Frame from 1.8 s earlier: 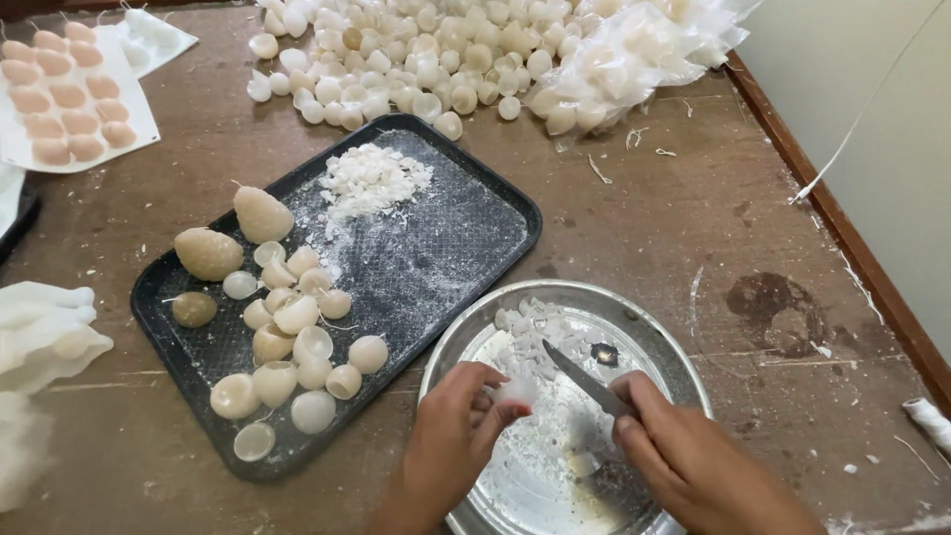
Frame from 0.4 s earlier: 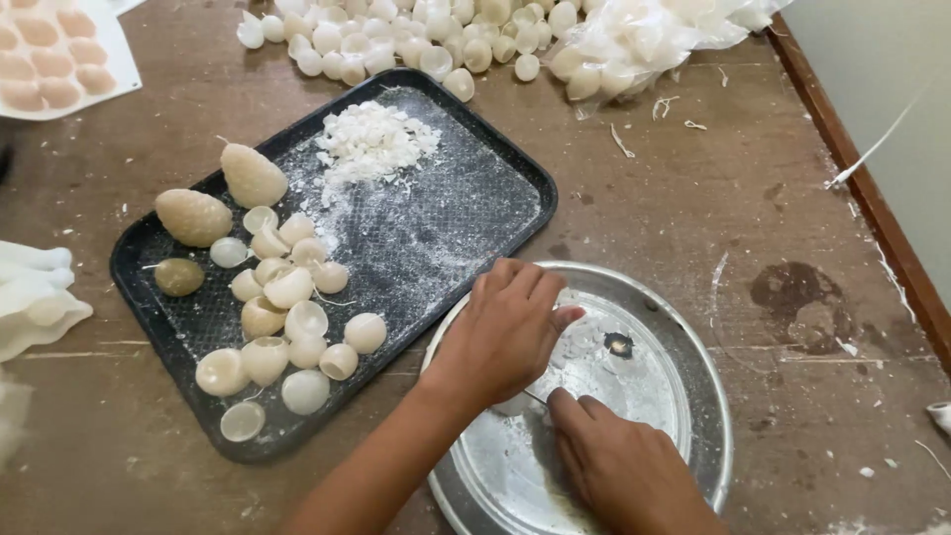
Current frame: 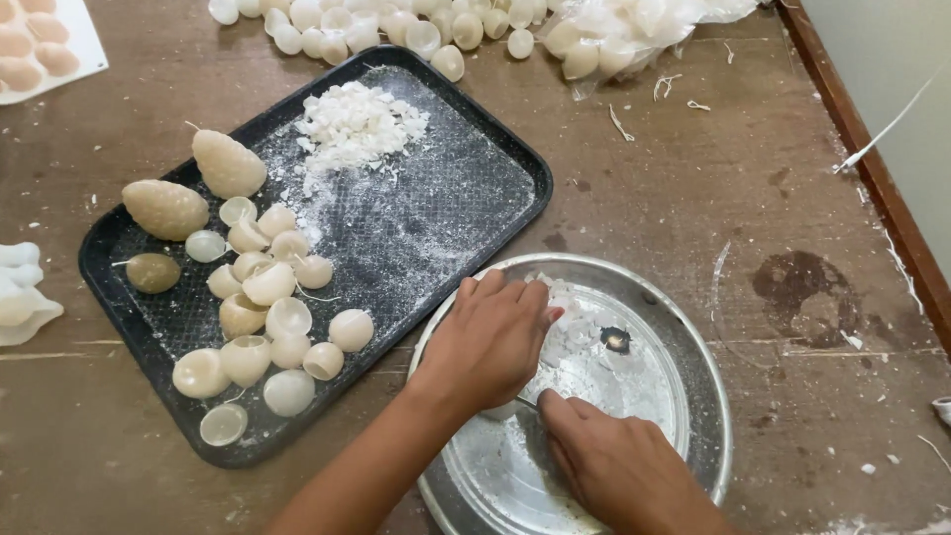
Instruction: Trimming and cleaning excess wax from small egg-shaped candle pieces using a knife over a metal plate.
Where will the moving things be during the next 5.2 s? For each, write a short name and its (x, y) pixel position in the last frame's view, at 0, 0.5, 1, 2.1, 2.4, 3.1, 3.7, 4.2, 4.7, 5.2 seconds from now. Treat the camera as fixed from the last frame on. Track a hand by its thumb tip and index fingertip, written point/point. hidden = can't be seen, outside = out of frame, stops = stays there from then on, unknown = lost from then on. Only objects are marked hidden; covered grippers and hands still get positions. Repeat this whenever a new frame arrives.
knife with blue and black handle: (536, 406) (534, 402) (530, 405) (516, 362) (498, 304) (577, 373) (559, 389) (541, 426) (534, 425) (531, 425)
whitish wax chunk: hidden hidden hidden (503, 376) (490, 319) (503, 318) stops
left hand: (553, 312)/(535, 314) (546, 311)/(530, 314) (528, 316)/(534, 312) (499, 452)/(477, 391) (497, 448)/(470, 379) (494, 440)/(470, 379) (478, 403)/(476, 385) (497, 305)/(517, 280) (479, 334)/(514, 279) (481, 333)/(501, 254)
right hand: (553, 437)/(554, 415) (556, 432)/(561, 412) (566, 434)/(551, 404) (522, 397)/(516, 352) (491, 341)/(503, 302) (576, 403)/(574, 371) (561, 412)/(562, 382) (552, 451)/(557, 432) (553, 457)/(560, 435) (571, 466)/(559, 434)

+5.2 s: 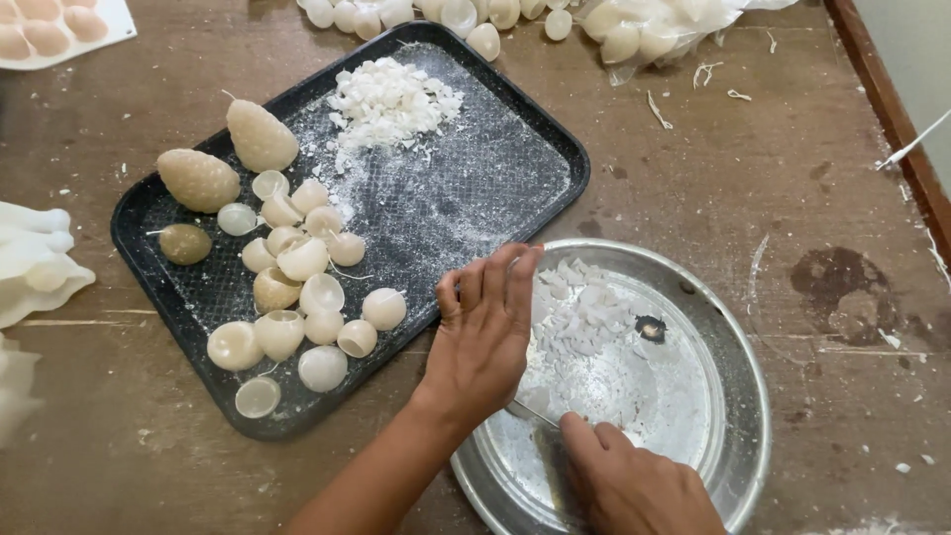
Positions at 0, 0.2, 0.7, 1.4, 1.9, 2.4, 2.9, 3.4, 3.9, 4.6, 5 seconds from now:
knife with blue and black handle: (553, 424) (554, 420) (554, 420) (564, 416) (610, 408) (602, 406) (575, 425) (552, 409) (556, 411) (560, 411) (582, 421)
translucent white wax piece: (528, 403) (528, 403) (528, 403) (528, 403) (504, 432) (518, 412) (523, 409) (533, 424) (533, 424) (533, 424) (526, 418)
left hand: (503, 328)/(526, 247) (501, 330)/(524, 247) (505, 329)/(528, 246) (497, 289)/(503, 243) (538, 463)/(518, 329) (539, 440)/(509, 380) (532, 420)/(504, 392) (520, 329)/(513, 297) (515, 307)/(552, 260) (539, 328)/(516, 282) (519, 440)/(495, 400)
right hand: (592, 464)/(579, 431) (601, 453)/(592, 439) (590, 454)/(582, 424) (576, 438)/(589, 459) (614, 433)/(622, 431) (600, 439)/(604, 427) (574, 449)/(575, 425) (562, 446)/(567, 416) (569, 447)/(579, 434) (571, 434)/(585, 431) (591, 448)/(583, 410)

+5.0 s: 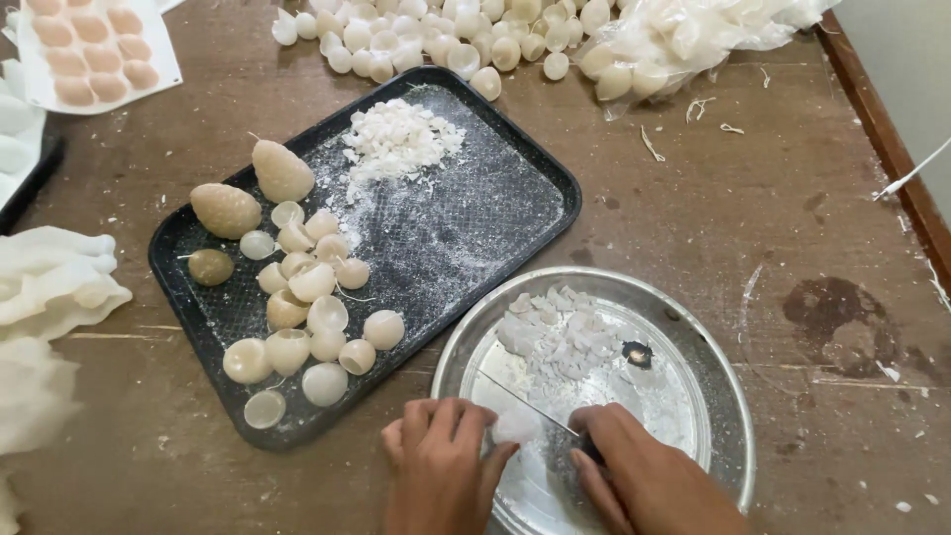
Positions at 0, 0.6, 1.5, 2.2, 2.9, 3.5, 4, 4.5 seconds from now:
knife with blue and black handle: (572, 432) (563, 420) (558, 406) (579, 414) (588, 409) (586, 418) (582, 416) (590, 404)
translucent white wax piece: (513, 425) hidden hidden hidden hidden hidden hidden (487, 478)
left hand: (512, 451)/(490, 412) (518, 394)/(498, 365) (498, 376)/(510, 381) (500, 374)/(510, 380) (499, 375)/(512, 377) (499, 369)/(512, 380) (501, 369)/(511, 380) (495, 383)/(508, 371)
right hand: (579, 458)/(574, 422) (582, 455)/(569, 414) (589, 457)/(562, 403) (594, 440)/(587, 393) (601, 434)/(601, 408) (588, 437)/(596, 415) (590, 435)/(595, 416) (601, 423)/(604, 398)

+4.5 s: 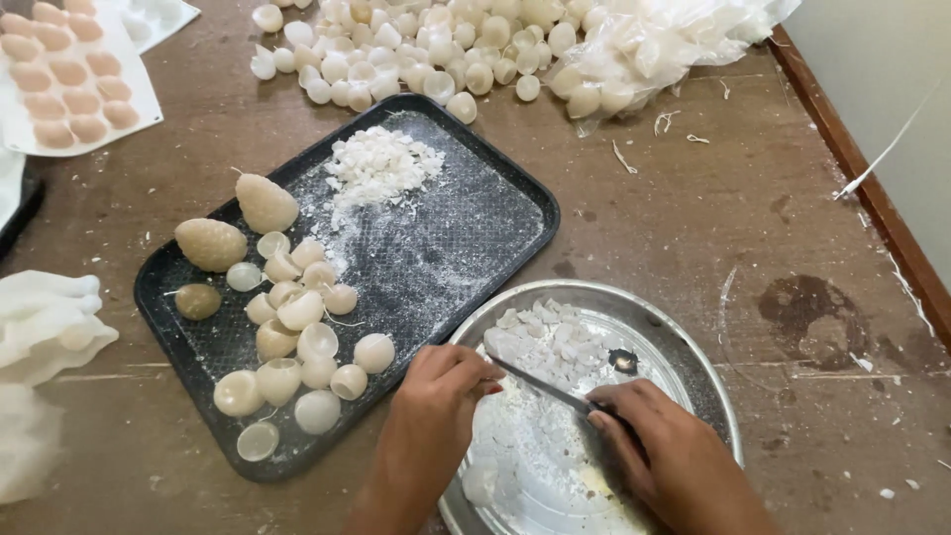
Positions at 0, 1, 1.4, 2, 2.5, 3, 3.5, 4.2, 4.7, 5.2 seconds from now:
knife with blue and black handle: (580, 404) (579, 430) (579, 416) (553, 429) (563, 435) (551, 446) (548, 440) (540, 428) stops
translucent white wax piece: (480, 481) (491, 414) (491, 416) (501, 428) (494, 421) (506, 423) stops
left hand: (485, 388)/(497, 375) (486, 433)/(490, 391) (501, 433)/(478, 390) (534, 454)/(476, 398) (494, 431)/(480, 381) (485, 381)/(485, 361) (474, 405)/(486, 402) (472, 404)/(483, 409) stops
right hand: (590, 423)/(593, 399) (592, 460)/(584, 422) (594, 448)/(587, 408) (569, 458)/(558, 423) (580, 465)/(571, 427) (563, 474)/(555, 438) (557, 468)/(552, 438) (549, 449)/(554, 432) stops

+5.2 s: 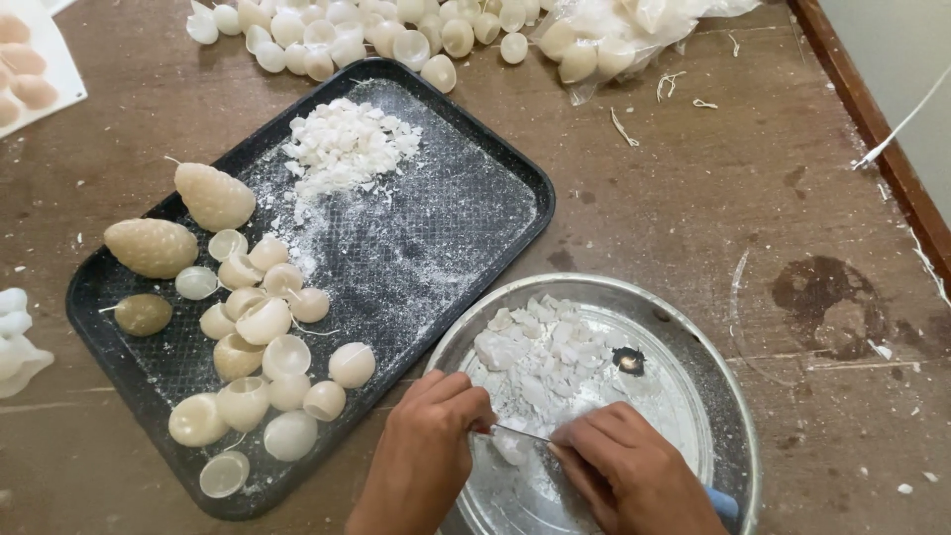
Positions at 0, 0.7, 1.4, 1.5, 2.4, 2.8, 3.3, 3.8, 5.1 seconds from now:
knife with blue and black handle: (545, 440) (545, 441) (563, 415) (552, 426) (548, 419) (545, 416) (549, 413) (556, 417) (529, 422)
translucent white wax piece: (511, 444) (511, 444) (511, 444) (507, 446) (503, 453) (503, 435) (502, 437) (496, 427) (498, 412)
left hand: (469, 416)/(478, 424) (469, 420)/(480, 426) (519, 459)/(475, 413) (534, 469)/(478, 415) (511, 467)/(490, 441) (512, 453)/(488, 412) (516, 451)/(484, 429) (511, 449)/(486, 399) (501, 431)/(480, 423)
right hand: (557, 462)/(556, 443) (551, 457)/(559, 443) (575, 436)/(577, 419) (564, 449)/(562, 427) (553, 431)/(561, 419) (553, 432)/(560, 416) (555, 428)/(558, 412) (563, 431)/(562, 398) (540, 447)/(527, 412)

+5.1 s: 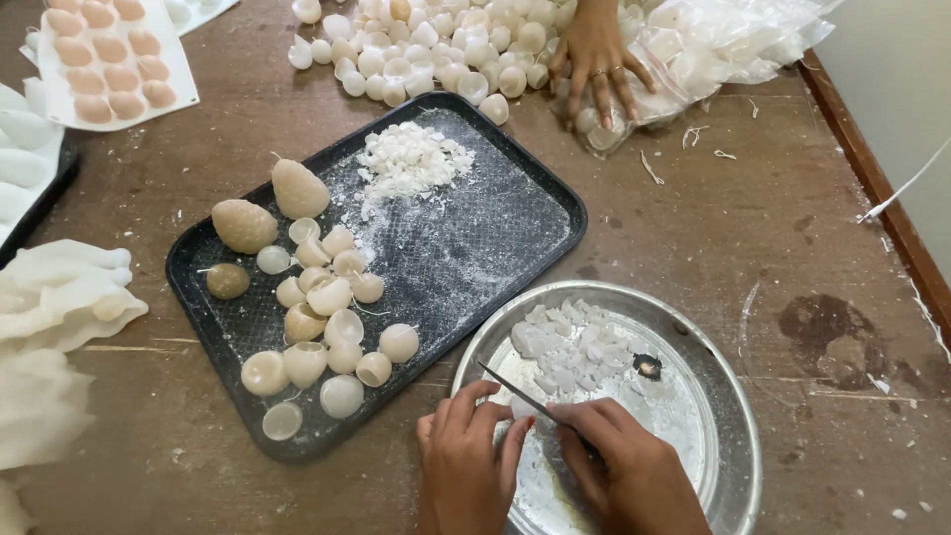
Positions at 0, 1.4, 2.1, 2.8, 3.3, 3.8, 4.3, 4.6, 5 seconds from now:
knife with blue and black handle: (553, 416) (556, 423) (566, 424) (565, 419) (559, 398) (555, 407) (561, 417) (559, 420) (576, 446)
left hand: (526, 424)/(506, 415) (495, 402)/(505, 404) (503, 411)/(513, 402) (492, 406)/(503, 408) (486, 385)/(501, 386) (485, 394)/(496, 397) (490, 403)/(502, 409) (492, 406)/(502, 416) (523, 441)/(465, 370)
right hand: (562, 440)/(552, 406) (567, 446)/(558, 418) (573, 443)/(571, 421) (581, 434)/(581, 420) (583, 423)/(579, 409) (577, 431)/(572, 418) (580, 439)/(582, 430) (579, 441)/(581, 428) (589, 470)/(584, 434)

